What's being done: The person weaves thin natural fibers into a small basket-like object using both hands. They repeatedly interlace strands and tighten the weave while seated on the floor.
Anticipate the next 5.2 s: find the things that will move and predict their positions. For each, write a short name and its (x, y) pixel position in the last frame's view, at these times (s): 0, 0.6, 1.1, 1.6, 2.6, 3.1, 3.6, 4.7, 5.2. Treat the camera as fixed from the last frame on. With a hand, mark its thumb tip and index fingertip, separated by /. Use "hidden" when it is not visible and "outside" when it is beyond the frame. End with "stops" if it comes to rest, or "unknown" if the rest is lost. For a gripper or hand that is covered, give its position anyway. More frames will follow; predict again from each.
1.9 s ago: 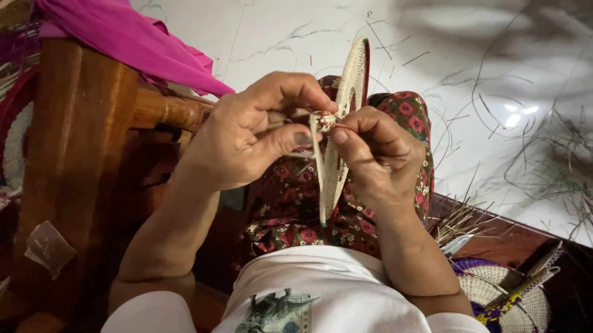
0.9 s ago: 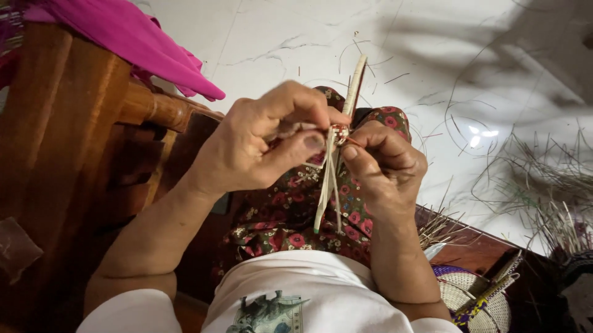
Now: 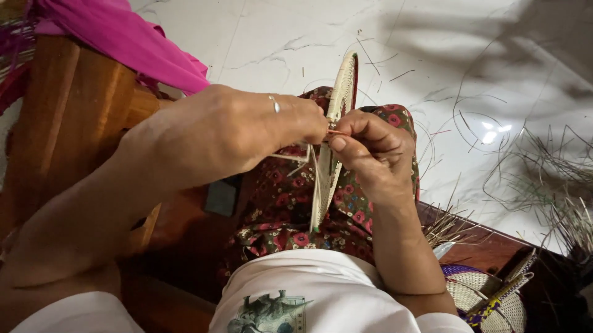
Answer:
woven straw fan with braided handle: (330, 148) (328, 144) (325, 144) (320, 144) (334, 240) (324, 277) (312, 224) (332, 236) (335, 233)
left hand: (293, 137)/(321, 134) (298, 115)/(307, 119) (283, 148)/(290, 140) (292, 147)/(294, 131) (266, 149)/(282, 150) (244, 170)/(268, 154) (235, 138)/(259, 124) (250, 140)/(266, 133) (258, 139)/(269, 132)
right hand: (336, 138)/(339, 145) (330, 139)/(331, 141) (328, 141)/(329, 143) (324, 144)/(325, 147) (304, 154)/(301, 153) (278, 228)/(287, 179) (331, 245)/(297, 174) (290, 174)/(286, 148) (288, 169)/(291, 146)

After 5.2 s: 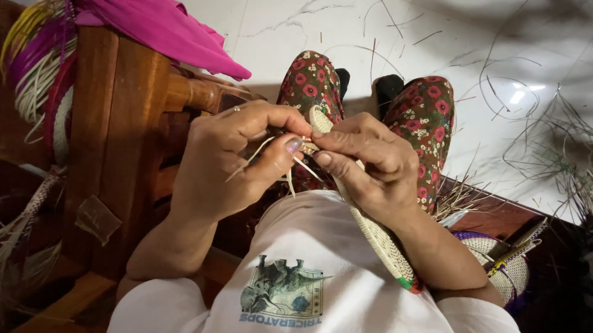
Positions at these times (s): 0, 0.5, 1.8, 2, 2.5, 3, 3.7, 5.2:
woven straw fan with braided handle: (359, 215) (364, 220) (360, 204) (362, 209) (368, 209) (378, 220) (375, 203) (365, 212)
left hand: (295, 138)/(304, 131) (290, 133)/(312, 127) (303, 139)/(318, 131) (299, 141)/(315, 129) (303, 140)/(323, 125) (312, 136)/(327, 123) (317, 132)/(332, 128) (291, 162)/(311, 155)
right hand: (318, 159)/(321, 139) (322, 159)/(323, 139) (343, 156)/(328, 138) (333, 158)/(325, 139) (346, 150)/(329, 134) (333, 150)/(333, 134) (337, 153)/(335, 139) (330, 158)/(331, 145)

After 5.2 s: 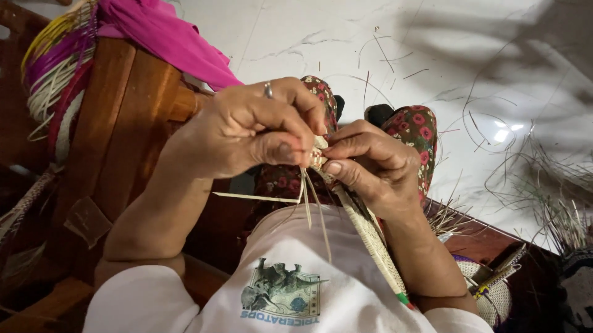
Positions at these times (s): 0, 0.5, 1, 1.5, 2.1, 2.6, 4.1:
left hand: (294, 159)/(311, 157) (303, 169)/(291, 156) (306, 159)/(291, 162) (295, 149)/(284, 151) (293, 154)/(281, 157) (294, 153)/(287, 158) (319, 155)/(338, 140)
right hand: (326, 165)/(327, 153) (322, 165)/(327, 154) (313, 170)/(319, 166) (312, 168)/(328, 153) (312, 170)/(332, 157) (313, 169)/(333, 158) (349, 167)/(360, 177)

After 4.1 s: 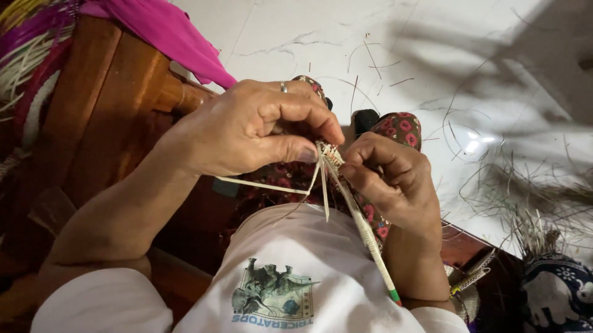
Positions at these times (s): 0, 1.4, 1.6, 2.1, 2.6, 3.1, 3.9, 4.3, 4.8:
woven straw fan with braided handle: (356, 213) (358, 205) (362, 212) (363, 212) (361, 215) (362, 219) (368, 220) (374, 235) (374, 231)
left hand: (318, 154)/(338, 140) (319, 141)/(330, 126) (321, 139)/(331, 128) (324, 144)/(332, 131) (321, 146)/(329, 134) (328, 155)/(330, 142) (330, 156)/(340, 148) (327, 157)/(341, 143) (325, 157)/(339, 144)
right hand: (346, 167)/(355, 178) (373, 153)/(364, 146) (344, 165)/(342, 156) (347, 169)/(344, 152) (345, 173)/(343, 153) (339, 174)/(342, 154) (341, 176)/(346, 156) (348, 171)/(353, 159) (350, 179)/(354, 160)

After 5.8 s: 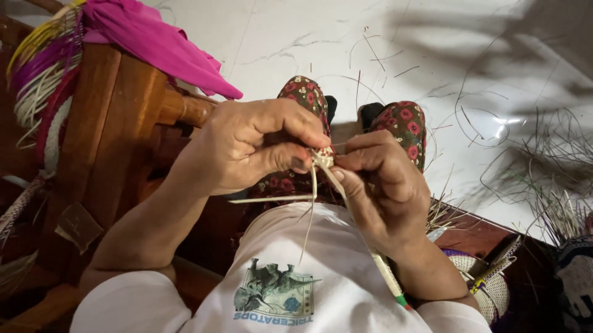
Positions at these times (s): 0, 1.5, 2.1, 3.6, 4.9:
woven straw fan with braided handle: (358, 220) (354, 225) (353, 222) (358, 234) (360, 207)
left hand: (307, 159)/(324, 143) (294, 150)/(283, 153) (289, 145)/(285, 151) (321, 168)/(330, 146) (320, 138)/(324, 130)
right hand: (338, 171)/(343, 167) (312, 167)/(330, 163) (310, 167)/(330, 163) (330, 178)/(347, 176) (346, 143)/(358, 154)

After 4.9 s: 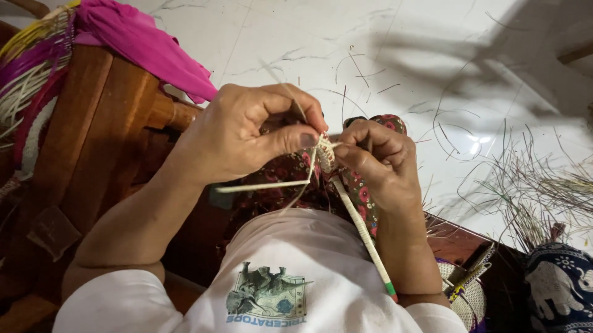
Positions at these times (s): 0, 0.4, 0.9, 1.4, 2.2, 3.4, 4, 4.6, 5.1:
woven straw fan with braided handle: (350, 207) (352, 204) (354, 203) (354, 205) (353, 209) (344, 214) (344, 214) (345, 214) (353, 232)
left hand: (315, 139)/(318, 133) (316, 124)/(306, 138) (325, 130)/(327, 125) (321, 138)/(330, 132) (317, 153)/(327, 153) (280, 143)/(274, 149) (278, 149)/(272, 155) (287, 146)/(285, 148) (319, 151)/(298, 148)
right hand: (337, 148)/(349, 158) (336, 153)/(338, 145) (337, 157)/(343, 140) (334, 157)/(338, 149) (323, 164)/(333, 155) (307, 162)/(327, 157) (307, 165)/(327, 159) (307, 163)/(326, 158) (318, 163)/(331, 164)

